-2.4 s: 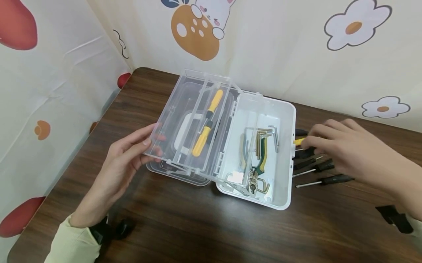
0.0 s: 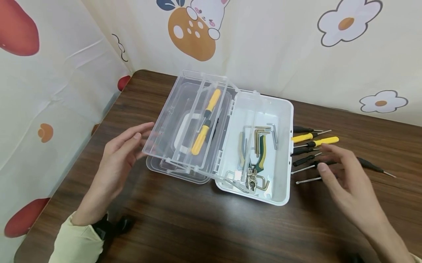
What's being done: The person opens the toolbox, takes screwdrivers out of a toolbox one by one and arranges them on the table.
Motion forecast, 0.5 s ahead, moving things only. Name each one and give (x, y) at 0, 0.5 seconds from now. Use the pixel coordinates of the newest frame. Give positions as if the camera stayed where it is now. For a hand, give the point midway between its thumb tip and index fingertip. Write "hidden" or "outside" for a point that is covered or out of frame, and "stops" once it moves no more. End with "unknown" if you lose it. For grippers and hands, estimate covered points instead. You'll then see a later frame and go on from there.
right hand: (324, 157) (293, 166)

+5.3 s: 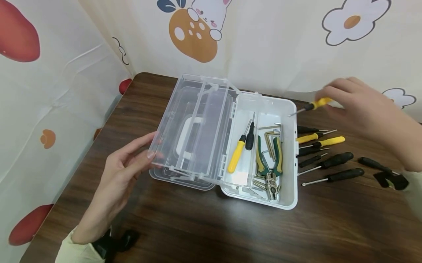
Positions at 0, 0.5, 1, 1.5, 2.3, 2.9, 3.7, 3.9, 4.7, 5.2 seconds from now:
yellow screwdriver with black collar: (315, 105) (331, 143) (326, 150) (331, 149) (339, 146) stops
yellow screwdriver with black collar: (238, 150) (238, 150) (238, 150) (238, 150) (234, 159) (259, 148) (319, 154) (317, 156) stops
right hand: (322, 108) (340, 145) (337, 151) (298, 141) (237, 162) (264, 154) (319, 158) (317, 160) (286, 143) (257, 143)

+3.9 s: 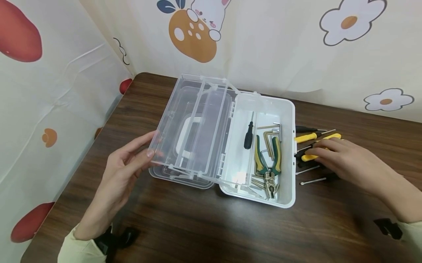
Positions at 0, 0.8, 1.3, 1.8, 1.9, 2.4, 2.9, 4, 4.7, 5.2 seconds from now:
small black screwdriver: (249, 135) (249, 135) (246, 137) (246, 137) (247, 137) (256, 134) (298, 144) (304, 149) stops
left hand: (154, 143) (153, 143) (153, 143) (154, 143) (153, 143) (154, 143) (153, 143) (153, 143) (153, 143) (140, 131)
right hand: (315, 160) (284, 142) (256, 142) (258, 141) (257, 142) (262, 140) (305, 147) (303, 145) (287, 100) (287, 120)

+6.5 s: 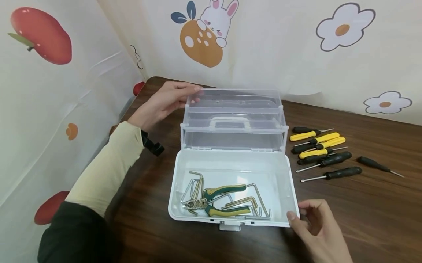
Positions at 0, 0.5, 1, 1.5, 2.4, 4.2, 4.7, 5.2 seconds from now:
white toolbox with clear lid and trays: (234, 162) (238, 160) (238, 161) (239, 161) (244, 171) (253, 194) (253, 183) (252, 159)
left hand: (199, 89) (213, 85) (213, 83) (211, 85) (205, 109) (179, 144) (183, 170) (191, 154)
right hand: (295, 209) (293, 218) (292, 216) (293, 217) (323, 162) (367, 194) (332, 226) (315, 199)

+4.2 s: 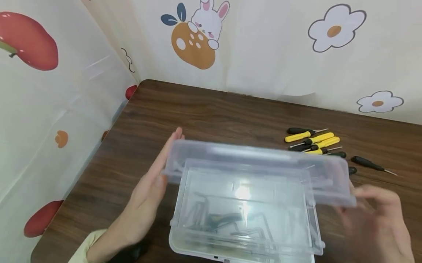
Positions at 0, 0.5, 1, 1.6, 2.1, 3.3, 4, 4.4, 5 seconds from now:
white toolbox with clear lid and trays: (247, 201) (247, 188) (247, 163) (246, 157) stops
left hand: (170, 151) (176, 177) (184, 159) (187, 162) (193, 166) stops
right hand: (362, 197) (328, 229) (311, 201) (303, 198) unknown

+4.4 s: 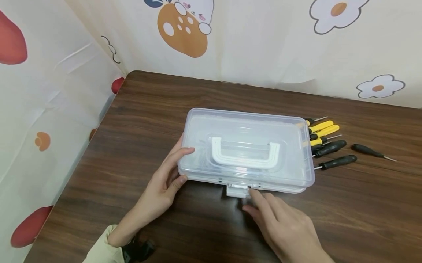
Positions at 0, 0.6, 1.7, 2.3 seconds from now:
right hand: (249, 202) (247, 196) (244, 186) (244, 169)

